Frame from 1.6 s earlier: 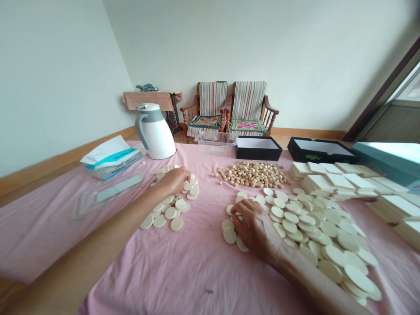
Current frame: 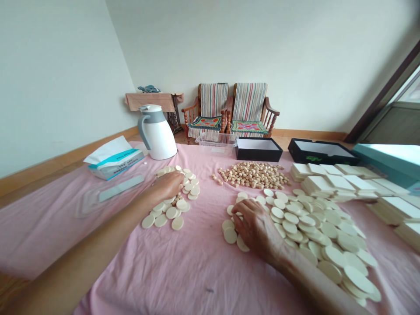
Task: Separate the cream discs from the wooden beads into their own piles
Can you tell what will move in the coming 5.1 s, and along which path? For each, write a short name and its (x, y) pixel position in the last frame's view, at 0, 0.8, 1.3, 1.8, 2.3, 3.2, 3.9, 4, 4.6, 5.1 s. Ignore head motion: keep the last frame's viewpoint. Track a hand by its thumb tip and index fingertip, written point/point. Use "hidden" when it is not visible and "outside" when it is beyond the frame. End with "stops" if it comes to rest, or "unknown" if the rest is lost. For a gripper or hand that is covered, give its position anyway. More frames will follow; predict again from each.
cream disc: (192, 196) (192, 196) (192, 196) (192, 196) (192, 196) (192, 196) (195, 204) (212, 202) hidden hidden
left hand: (181, 185)/(183, 187) (201, 184)/(205, 183) (188, 187)/(193, 185) (176, 178)/(180, 177) (171, 174)/(175, 173) (163, 169)/(166, 169) (164, 171)/(167, 171) (164, 171)/(167, 171) (167, 172)/(170, 172) (167, 173)/(170, 172)
right hand: (236, 216)/(233, 218) (235, 215)/(231, 217) (233, 212)/(230, 213) (210, 184)/(207, 183) (209, 185)/(206, 183) (223, 206)/(219, 204) (196, 204)/(189, 207) (210, 200)/(203, 201) (238, 192)/(235, 195) (191, 199)/(191, 194)

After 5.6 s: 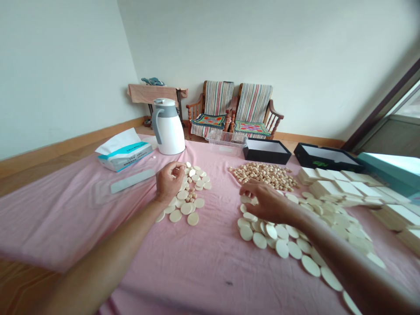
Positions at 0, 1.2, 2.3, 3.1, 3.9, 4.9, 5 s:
cream disc: hidden (198, 187) (223, 194) hidden hidden hidden hidden
right hand: (248, 205)/(242, 200) (212, 192)/(207, 187) (226, 197)/(220, 192) (200, 191)/(195, 190) (205, 191)/(193, 191) (225, 188)/(222, 188) (226, 189)/(222, 190)

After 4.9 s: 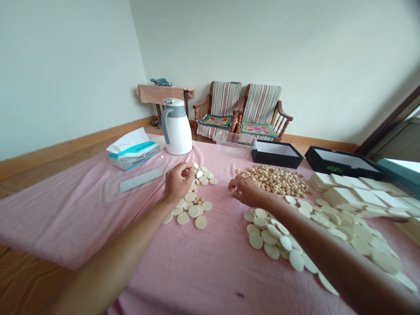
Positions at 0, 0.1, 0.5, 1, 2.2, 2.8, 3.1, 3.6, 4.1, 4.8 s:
small bunch of wooden beads: (199, 200) (199, 200) (199, 200) (195, 202) (218, 194) hidden hidden hidden hidden hidden
left hand: (192, 170)/(195, 170) (192, 170)/(195, 170) (194, 170)/(195, 170) (193, 170)/(195, 170) (194, 170)/(196, 172) (194, 170)/(196, 172) (195, 170)/(196, 172) (194, 170)/(196, 172) (194, 170)/(196, 172) (198, 178)/(201, 176)
right hand: (234, 191)/(231, 190) (234, 191)/(230, 193) (240, 179)/(237, 177) (196, 204)/(192, 208) (245, 178)/(242, 176) (239, 184)/(234, 185) (233, 185)/(226, 182) (237, 189)/(231, 190) (217, 201)/(208, 205) (251, 206)/(246, 203)

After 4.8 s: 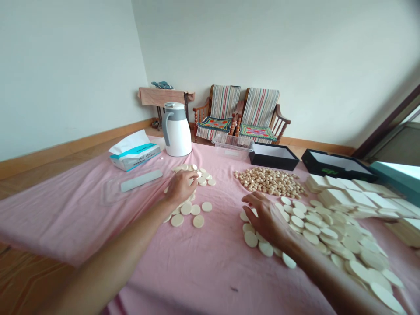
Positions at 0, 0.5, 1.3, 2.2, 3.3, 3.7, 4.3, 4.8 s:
left hand: (196, 179)/(199, 178) (194, 182)/(198, 183) (235, 175)/(238, 173) (195, 182)/(195, 182) (218, 190)/(221, 188) (210, 205)/(213, 200) (210, 209)/(215, 206) (236, 203)/(241, 195)
right hand: (247, 206)/(242, 204) (257, 207)/(250, 204) (257, 208)/(250, 206) (255, 209)/(249, 209) (254, 209)/(250, 211) (255, 209)/(250, 211) (255, 209)/(250, 212) (259, 203)/(255, 206)

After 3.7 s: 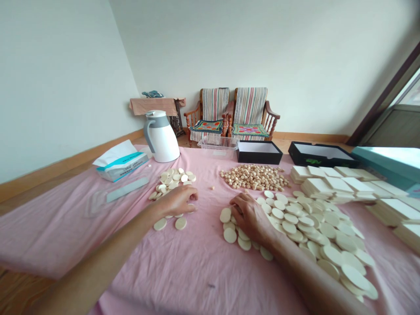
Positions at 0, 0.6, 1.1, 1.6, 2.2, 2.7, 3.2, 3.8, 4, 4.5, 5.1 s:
small pile of cream discs: (170, 186) (170, 186) (170, 186) (170, 186) (170, 186) (170, 195) (176, 199) (176, 200) (176, 200) (177, 200) (185, 202)
left hand: (193, 207)/(196, 202) (191, 211)/(197, 207) (214, 202)/(220, 194) (182, 224)/(184, 226) (205, 194)/(206, 184) (191, 169)/(183, 172) (194, 180)/(190, 187) (169, 178)/(168, 176) (169, 175)/(167, 175) (177, 179)/(176, 180) (190, 185)/(190, 189)

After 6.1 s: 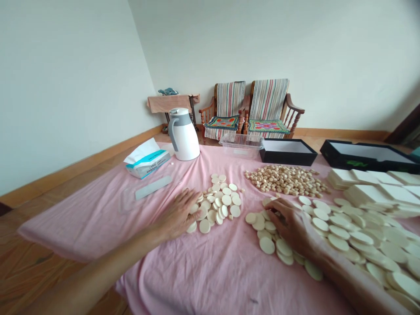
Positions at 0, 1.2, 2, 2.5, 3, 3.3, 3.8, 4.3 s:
left hand: (200, 212)/(201, 194) (199, 203)/(198, 191) (193, 204)/(195, 191) (193, 207)/(196, 194) (197, 208)/(201, 195) (201, 195)/(205, 188) (195, 187)/(199, 185) (194, 185)/(197, 184)
right hand: (269, 211)/(265, 213) (270, 204)/(270, 211) (281, 220)/(275, 213) (269, 234)/(263, 227) (266, 226)/(259, 220) (249, 193)/(242, 191) (266, 176)/(261, 176) (232, 218)/(229, 218)

